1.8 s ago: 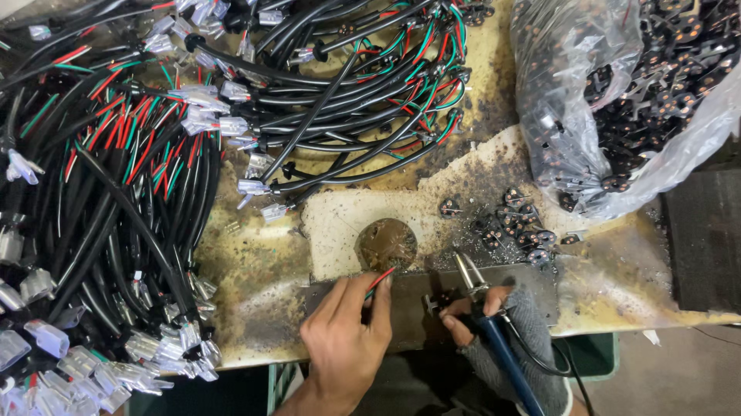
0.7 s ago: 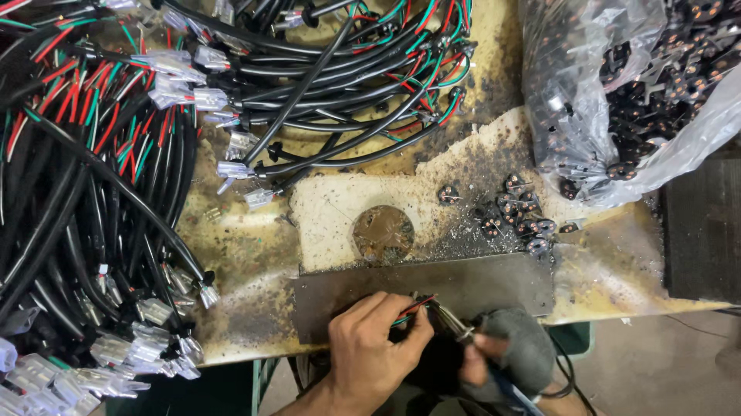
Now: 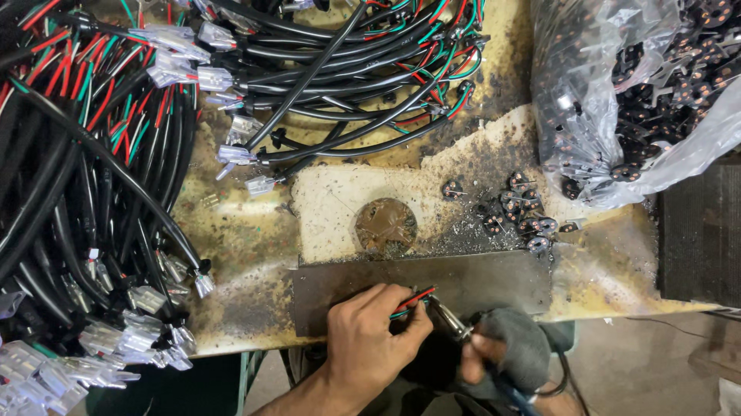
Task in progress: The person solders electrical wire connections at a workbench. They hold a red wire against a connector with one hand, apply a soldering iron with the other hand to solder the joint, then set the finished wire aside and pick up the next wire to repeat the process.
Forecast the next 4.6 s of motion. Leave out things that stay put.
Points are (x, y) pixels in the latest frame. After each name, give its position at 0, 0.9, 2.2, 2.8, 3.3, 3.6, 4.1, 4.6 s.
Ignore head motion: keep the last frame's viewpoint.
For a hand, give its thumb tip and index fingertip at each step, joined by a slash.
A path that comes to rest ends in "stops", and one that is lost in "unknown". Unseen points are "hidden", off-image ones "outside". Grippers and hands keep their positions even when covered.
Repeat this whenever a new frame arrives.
blue-handled soldering iron: (491, 367) (501, 366) (483, 342) (458, 342) (477, 314) (474, 339) (476, 318) (468, 323)
black cable with red and green wires: (401, 307) (400, 306) (404, 306) (400, 301) (400, 303) (403, 298) (409, 323) (373, 294)
left hand: (420, 305)/(408, 301) (419, 305)/(407, 303) (421, 305)/(408, 303) (418, 302)/(405, 299) (415, 307)/(405, 289) (409, 303)/(405, 287) (413, 302)/(407, 299) (388, 271)/(375, 285)
right hand: (458, 349)/(461, 353) (479, 340)/(492, 332) (460, 343)/(467, 334) (462, 358)/(442, 344) (430, 290)/(464, 280) (459, 310)/(433, 307) (429, 295)/(467, 286) (424, 313)/(463, 295)

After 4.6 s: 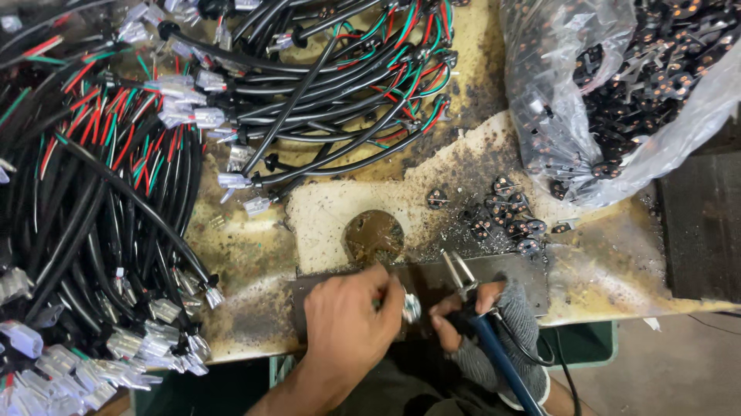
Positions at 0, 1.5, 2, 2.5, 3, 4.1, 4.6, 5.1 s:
blue-handled soldering iron: (484, 330) (458, 336) (513, 371) (517, 371) (508, 383) (519, 372) (522, 281) (479, 281)
black cable with red and green wires: (382, 303) (391, 320) (406, 321) (419, 316) (418, 316) (414, 319) (413, 314) (420, 304)
small round black connector: (410, 307) (416, 306) (424, 303) (431, 301) (431, 303) (429, 304) (428, 300) (433, 297)
left hand: (396, 280)/(384, 294) (411, 315)/(392, 317) (424, 314)/(405, 321) (431, 310)/(410, 315) (430, 311)/(410, 316) (425, 313)/(407, 315) (424, 307)/(406, 312) (429, 307)/(413, 294)
right hand: (438, 321)/(477, 301) (465, 310)/(456, 300) (492, 342)/(502, 330) (487, 336)/(494, 323) (472, 352)/(474, 353) (483, 351)/(492, 338) (521, 234)/(511, 243) (460, 260)/(470, 243)

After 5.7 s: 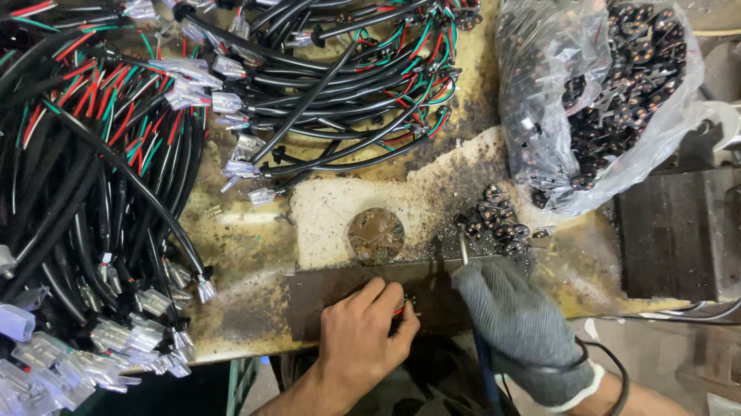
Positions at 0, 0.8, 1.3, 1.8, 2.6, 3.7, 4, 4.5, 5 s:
blue-handled soldering iron: (478, 329) (481, 329) (484, 322) (469, 322) (458, 314) (477, 317) (480, 315) (470, 316) (464, 322)
black cable with red and green wires: (398, 312) (410, 315) (396, 313) (395, 314) (318, 129) stops
black cable with red and green wires: (134, 179) (134, 179) (134, 179) (134, 179) (134, 179) (426, 310) (410, 312) (410, 309) (384, 308)
small round black connector: (411, 304) (418, 305) (414, 299) (409, 298) (417, 130) stops
small round black connector: hidden (438, 303) (440, 301) (429, 296) (423, 289) (413, 293) stops
left hand: (410, 309)/(394, 310) (419, 313)/(406, 319) (411, 304)/(393, 302) (403, 312)/(396, 303) (192, 226)/(123, 163) (425, 327)/(411, 327) (411, 315)/(404, 310) (406, 309)/(400, 303) (396, 303)/(387, 297)
right hand: (467, 290)/(471, 281) (440, 310)/(474, 293) (437, 308)/(483, 289) (425, 304)/(467, 289) (417, 297)/(455, 283) (437, 312)/(468, 287) (432, 317)/(465, 289) (428, 316)/(461, 283) (421, 305)/(457, 290)

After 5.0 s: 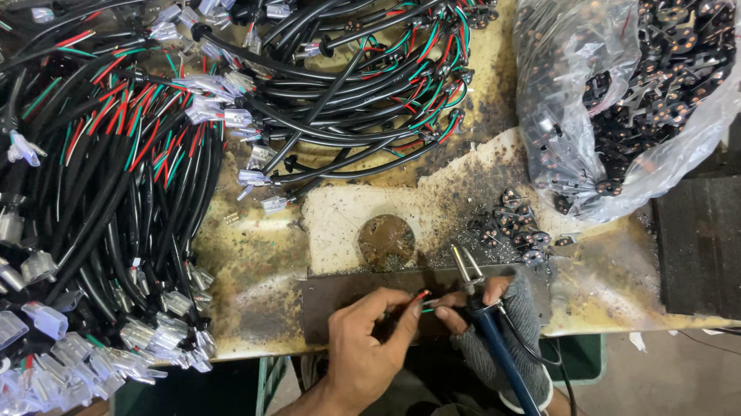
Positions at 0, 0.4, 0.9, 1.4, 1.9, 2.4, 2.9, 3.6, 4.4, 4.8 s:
blue-handled soldering iron: (489, 328) (495, 324) (481, 344) (514, 375) (506, 402) (513, 388) (520, 387) (539, 400) (547, 400) (537, 391)
black cable with red and green wires: (401, 312) (402, 335) (379, 281) (398, 328) (406, 327) (405, 326) (411, 322) (423, 323) (435, 321) (434, 320)
left hand: (415, 307)/(406, 300) (425, 327)/(419, 315) (394, 277)/(382, 277) (420, 326)/(412, 319) (427, 326)/(418, 321) (425, 323)/(418, 317) (430, 321)/(418, 319) (438, 327)/(430, 322) (443, 327)/(428, 330) (443, 329)/(429, 331)
right hand: (444, 308)/(481, 295) (447, 310)/(489, 292) (501, 299)/(478, 306) (480, 351)/(501, 327) (469, 378)/(473, 388) (475, 374)/(485, 357) (491, 359)/(502, 352) (523, 363)/(530, 347) (509, 354)/(516, 350) (509, 358)/(513, 344)

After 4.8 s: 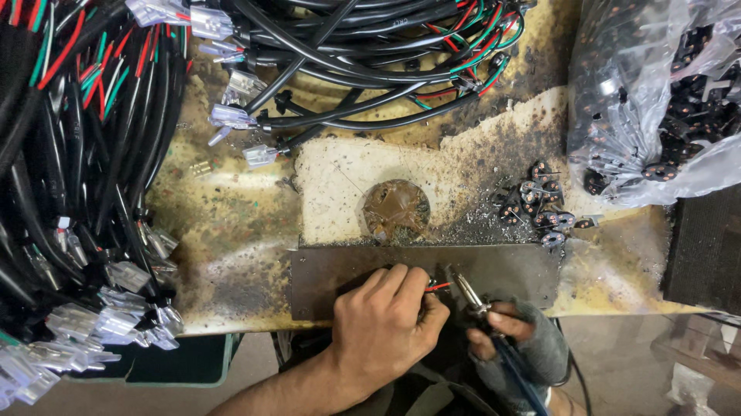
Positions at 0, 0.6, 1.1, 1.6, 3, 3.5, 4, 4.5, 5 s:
blue-handled soldering iron: (505, 351) (479, 335) (477, 331) (471, 330) (501, 301) (466, 311) (466, 322) (436, 315) (453, 331)
black cable with red and green wires: (426, 290) (426, 287) (426, 286) (426, 287) (410, 294) (381, 266) (371, 294) (373, 316) (388, 304)
small round black connector: hidden hidden hidden hidden (443, 297) (414, 271) (427, 300) (416, 291) (419, 290)
left hand: (430, 295)/(415, 298) (432, 294)/(417, 295) (432, 293)/(416, 294) (431, 294)/(416, 296) (415, 293)/(411, 286) (386, 269)/(378, 272) (395, 277)/(380, 286) (405, 311)/(398, 314) (403, 296)/(390, 295)
right hand: (482, 320)/(487, 307) (447, 325)/(469, 326) (446, 333)/(466, 316) (469, 341)/(452, 326) (449, 273)/(498, 260) (422, 296)/(462, 276) (407, 316)/(455, 290) (447, 274)/(429, 288) (423, 317)/(454, 277)

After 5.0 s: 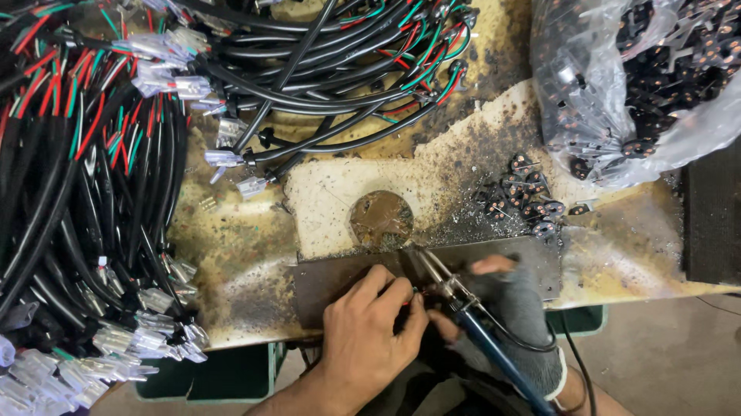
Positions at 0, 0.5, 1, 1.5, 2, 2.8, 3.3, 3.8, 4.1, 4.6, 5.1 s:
blue-handled soldering iron: (477, 333) (537, 375) (548, 363) (550, 368) (548, 371) (554, 367) (560, 385) (559, 285) (536, 288) (519, 307) (546, 271)
black cable with red and green wires: (405, 310) (422, 305) (427, 301) (426, 302) (426, 305) (425, 303) (428, 310) (415, 303) (419, 303) (428, 302) (434, 300)
small round black connector: (422, 295) (432, 296) (434, 292) (434, 294) (433, 295) (432, 294) (434, 301) (425, 293) (431, 284) (439, 289) (442, 287)
left hand: (420, 301)/(406, 301) (432, 306)/(419, 314) (437, 302)/(423, 309) (434, 303)/(422, 311) (435, 304)/(421, 311) (432, 303)/(419, 309) (432, 310)/(419, 317) (425, 300)/(414, 301) (429, 292)/(417, 295) (438, 292)/(424, 295) (442, 298)/(427, 299)
right hand: (445, 321)/(473, 278) (502, 341)/(520, 347) (519, 328)/(527, 323) (495, 336)/(505, 342) (515, 351)/(518, 349) (506, 335)/(512, 328) (508, 350)/(520, 355) (571, 225)/(552, 233) (555, 242)/(538, 254) (518, 271)/(521, 254) (509, 261)/(543, 231)

